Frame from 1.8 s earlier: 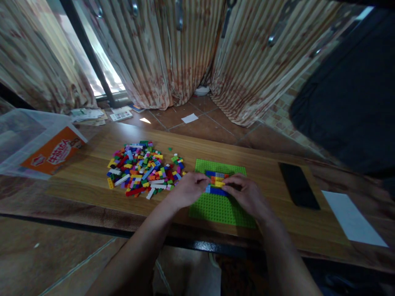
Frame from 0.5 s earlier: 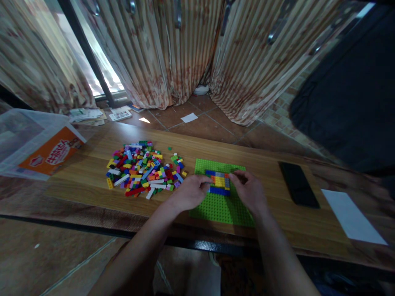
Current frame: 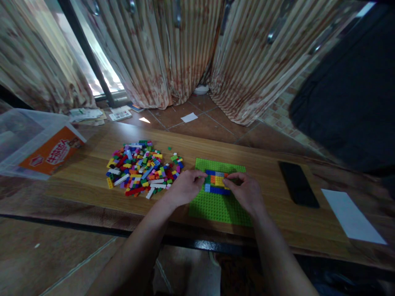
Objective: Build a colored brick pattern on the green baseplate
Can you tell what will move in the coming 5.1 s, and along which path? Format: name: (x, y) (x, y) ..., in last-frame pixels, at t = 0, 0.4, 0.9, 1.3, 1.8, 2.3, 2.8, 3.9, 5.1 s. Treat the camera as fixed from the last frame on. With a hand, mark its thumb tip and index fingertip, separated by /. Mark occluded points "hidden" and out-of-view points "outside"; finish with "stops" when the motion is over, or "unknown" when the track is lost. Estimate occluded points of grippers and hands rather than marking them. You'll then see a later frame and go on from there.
yellow rectangular brick: (219, 183) (219, 183) (219, 183) (217, 182) (217, 182) (213, 182) (209, 182) (178, 176) (178, 176)
left hand: (204, 178)/(210, 181) (205, 179)/(210, 182) (206, 181)/(212, 183) (207, 182)/(214, 184) (207, 184)/(215, 185) (185, 166)/(191, 165) (169, 157)/(174, 157) (142, 149)/(147, 146) (146, 151)/(150, 149)
right hand: (224, 179)/(227, 179) (223, 180)/(224, 180) (224, 180)/(224, 180) (222, 183)/(222, 181) (221, 183)/(221, 184) (207, 183)/(205, 180) (206, 186)/(206, 181) (178, 177)/(175, 176) (167, 174)/(166, 173)

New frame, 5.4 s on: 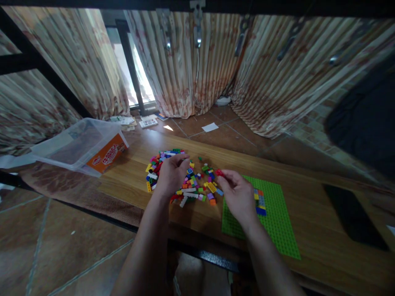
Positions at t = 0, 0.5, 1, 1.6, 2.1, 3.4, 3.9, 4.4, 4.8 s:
red square brick: (218, 173) (239, 183) (249, 190) (255, 199) (254, 200) (251, 201) stops
left hand: (191, 161)/(193, 159) (242, 182)/(244, 185) (257, 191)/(258, 182) (248, 196)/(257, 198) (251, 201)/(256, 202) (251, 205)/(252, 207) (252, 205)/(253, 207) (236, 189)/(237, 185) (231, 179)/(231, 175)
right hand: (220, 178)/(218, 174) (243, 187)/(238, 183) (259, 196)/(253, 188) (260, 205)/(256, 199) (259, 204)/(255, 199) (260, 200)/(256, 202) (260, 200)/(256, 203) (297, 186)/(292, 187) (298, 184)/(294, 186)

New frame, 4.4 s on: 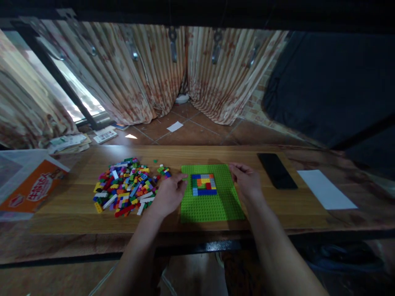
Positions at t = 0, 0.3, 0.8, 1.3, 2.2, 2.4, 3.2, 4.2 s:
left hand: (186, 182)/(190, 178) (178, 175)/(182, 170) (178, 171)/(183, 164) (183, 173)/(189, 164) (186, 171)/(189, 163) (169, 168)/(175, 160) (141, 165)/(143, 165) (103, 178)/(109, 174)
right hand: (229, 164)/(229, 166) (229, 162)/(230, 164) (231, 160)/(218, 163) (228, 168)/(215, 165) (221, 167)/(212, 166) (221, 164)/(216, 165) (202, 183)/(205, 175) (184, 178)/(184, 177)

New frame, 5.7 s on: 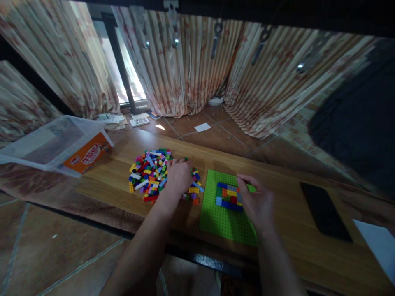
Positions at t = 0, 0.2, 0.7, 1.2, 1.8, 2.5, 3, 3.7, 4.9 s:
left hand: (189, 170)/(192, 168) (187, 168)/(192, 165) (229, 196)/(229, 192) (234, 201)/(232, 197) (224, 192)/(227, 189) (227, 201)/(230, 205) (226, 203)/(227, 206) (221, 192)/(226, 194) (218, 194)/(224, 184)
right hand: (240, 179)/(235, 178) (248, 179)/(244, 177) (249, 180)/(243, 178) (251, 182)/(244, 181) (250, 183)/(244, 182) (234, 195)/(230, 197) (233, 195)/(228, 197) (246, 186)/(242, 187) (247, 189)/(241, 185)

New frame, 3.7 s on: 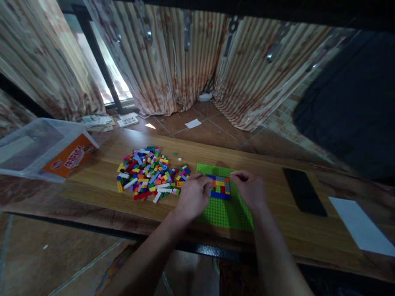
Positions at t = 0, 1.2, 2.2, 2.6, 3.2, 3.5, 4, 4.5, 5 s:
yellow rectangular brick: (180, 184) (180, 184) (180, 184) (180, 184) (180, 184) (182, 185) (199, 183) (191, 176) (175, 168)
left hand: (209, 183)/(214, 184) (207, 185)/(212, 176) (180, 187)/(186, 186) (177, 184)/(184, 184) (177, 189)/(186, 186) (178, 188)/(186, 184) (195, 187)/(201, 182) (188, 179)/(196, 175) (171, 171)/(178, 168)
right hand: (232, 175)/(229, 177) (234, 179)/(229, 176) (230, 175)/(228, 174) (230, 175)/(227, 174) (229, 175)/(226, 174) (230, 175)/(227, 174) (224, 172)/(221, 170) (217, 177)/(215, 175) (185, 200)/(182, 194)

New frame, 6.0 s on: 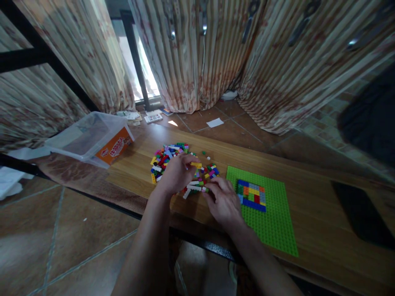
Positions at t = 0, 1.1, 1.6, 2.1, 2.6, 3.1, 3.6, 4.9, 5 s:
yellow rectangular brick: (196, 164) (197, 170) (209, 178) (206, 178) (206, 178) (206, 178) (206, 178) hidden hidden
small yellow brick: hidden hidden (242, 177) (231, 183) hidden hidden hidden hidden hidden
left hand: (193, 167)/(201, 164) (196, 171)/(204, 170) (206, 180)/(214, 182) (202, 178)/(214, 175) (183, 160)/(189, 158) (186, 159)/(191, 159) (188, 162)/(194, 161) (206, 170)/(208, 173) (206, 169)/(208, 172)
right hand: (205, 192)/(203, 188) (213, 171)/(209, 170) (242, 180)/(242, 179) (234, 185)/(231, 185) (215, 180)/(213, 182) (214, 168)/(209, 163) (212, 169)/(209, 167) (207, 173)/(210, 168) (208, 172)/(210, 168)

